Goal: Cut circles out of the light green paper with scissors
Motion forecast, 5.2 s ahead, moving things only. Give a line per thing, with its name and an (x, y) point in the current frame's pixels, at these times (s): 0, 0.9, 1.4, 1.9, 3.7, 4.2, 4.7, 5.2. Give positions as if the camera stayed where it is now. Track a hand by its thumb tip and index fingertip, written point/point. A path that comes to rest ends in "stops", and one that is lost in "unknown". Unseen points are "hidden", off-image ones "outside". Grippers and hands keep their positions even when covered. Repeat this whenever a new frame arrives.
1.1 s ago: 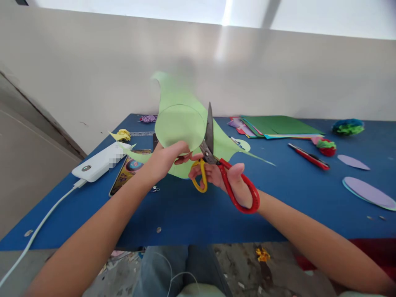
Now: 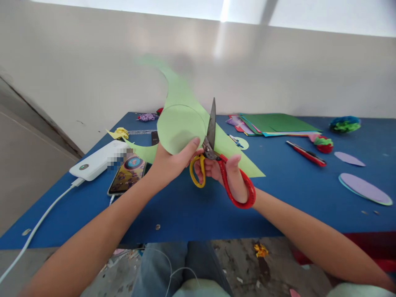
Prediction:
light green paper sheet: (186, 97) (183, 101) (185, 103) (184, 103) (189, 95) (191, 94) (191, 92) (195, 95)
left hand: (202, 138)/(194, 154) (205, 138)/(199, 161) (206, 139)/(202, 165) (207, 138)/(200, 165) (206, 141)/(193, 165) (204, 142)/(189, 165) (202, 143)/(186, 164) (206, 148)/(190, 167)

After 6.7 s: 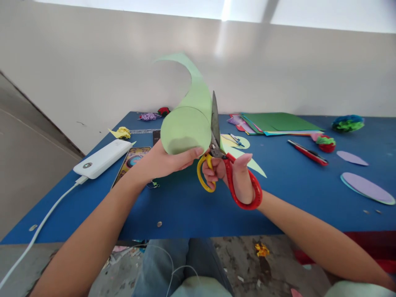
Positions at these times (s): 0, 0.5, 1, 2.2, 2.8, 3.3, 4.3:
red and yellow handled scissors: (217, 151) (218, 149) (209, 153) (211, 154) (212, 152) stops
light green paper sheet: (199, 95) (208, 93) (217, 100) (206, 108) (208, 107) (158, 116) (185, 178)
light green paper circle: (186, 130) (186, 121) (180, 116) (185, 132) stops
left hand: (210, 153)/(191, 161) (197, 139)/(186, 150) (197, 131)/(185, 150) (205, 141)/(202, 154) (207, 142)/(203, 156) (208, 142)/(205, 155) (208, 145)/(202, 157)
right hand: (246, 153)/(214, 172) (249, 146)/(201, 157) (239, 160)/(193, 163) (235, 154)/(189, 159) (235, 151)/(194, 161) (234, 152)/(193, 161) (235, 149)/(201, 163)

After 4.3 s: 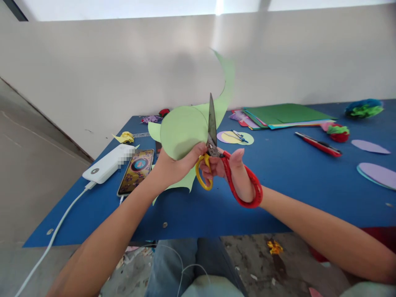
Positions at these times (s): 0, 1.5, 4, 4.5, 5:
light green paper sheet: (186, 179) (192, 160) (141, 178) (146, 174) (143, 173)
left hand: (207, 144)/(202, 156) (199, 140)/(192, 149) (205, 140)/(203, 162) (207, 142)/(200, 164) (205, 144)/(198, 160)

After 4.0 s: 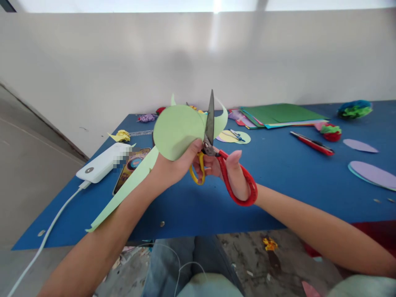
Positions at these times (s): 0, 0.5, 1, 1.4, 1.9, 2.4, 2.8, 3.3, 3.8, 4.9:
red and yellow handled scissors: hidden hidden hidden (206, 153) (207, 150) (207, 150) (208, 150) (208, 150) (210, 149) (213, 146)
light green paper sheet: (137, 177) (143, 172) (140, 172) (136, 174) (136, 163) (130, 164) (137, 172) (136, 172) (135, 168) (130, 166)
left hand: (203, 138)/(201, 160) (206, 140)/(198, 163) (203, 142)/(196, 158) (201, 131)/(185, 154) (201, 136)/(194, 143) (204, 136)/(191, 156) (202, 136)/(194, 157) (202, 137)/(193, 159) (203, 138)/(201, 154) (203, 139)/(191, 155)

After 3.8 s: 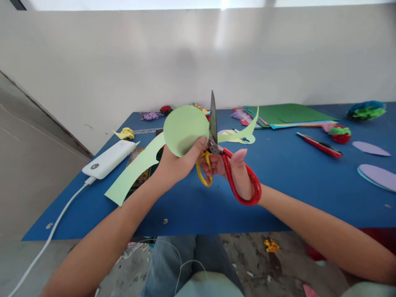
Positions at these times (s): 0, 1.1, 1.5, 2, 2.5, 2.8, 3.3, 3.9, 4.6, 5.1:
red and yellow handled scissors: (215, 148) (218, 145) (239, 129) (275, 119) (270, 128) (266, 129) (265, 130) (254, 128) (252, 125) (247, 124)
light green paper sheet: (140, 165) (135, 164) (135, 164) (135, 164) (151, 156) (150, 155) (152, 153) (152, 153) (146, 159) (183, 182)
light green paper circle: (186, 130) (185, 127) (200, 140) (261, 128) (255, 134) (252, 137) (252, 136) (248, 138) hidden hidden
left hand: (208, 137)/(205, 153) (208, 138)/(195, 153) (214, 155)/(208, 159) (217, 175)/(209, 161) (207, 176)/(202, 169) (203, 173)/(199, 173) (228, 148)/(221, 146) (230, 146)/(227, 140) (189, 174)/(193, 166) (256, 206)/(265, 222)
right hand: (239, 149)/(201, 163) (227, 140)/(206, 153) (215, 141)/(219, 132) (274, 122)/(273, 115) (266, 132)/(266, 126) (264, 136)/(262, 130) (257, 130)/(259, 128) (251, 129)/(250, 128) (251, 127)/(255, 123) (243, 127)/(248, 121)

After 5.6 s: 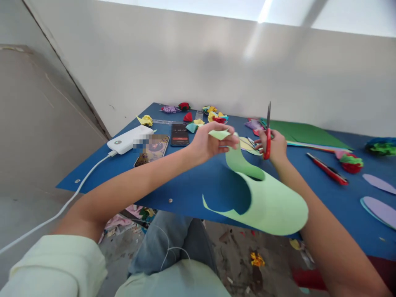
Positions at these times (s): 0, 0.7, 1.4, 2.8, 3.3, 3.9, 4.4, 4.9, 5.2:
red and yellow handled scissors: (268, 136) (234, 142) (241, 142) (249, 151) (254, 150) (247, 166) (271, 129) (236, 149) (237, 152)
light green paper sheet: (266, 198) (214, 210) (209, 195) (201, 196) (197, 194) (198, 198) (215, 153) (218, 169) (215, 170)
left hand: (225, 127)/(238, 133) (211, 178)/(207, 176) (203, 147)/(203, 153) (215, 162)/(217, 138) (204, 145)/(205, 128) (215, 164)/(210, 168) (184, 116)/(185, 120) (211, 143)/(210, 152) (209, 137)/(212, 142)
right hand: (258, 129)/(258, 131) (229, 143)/(231, 136) (234, 142)/(237, 137) (233, 153)/(236, 144) (237, 151)/(240, 143) (227, 163)/(228, 154) (250, 133)/(260, 124) (226, 150)/(226, 142) (225, 151)/(222, 149)

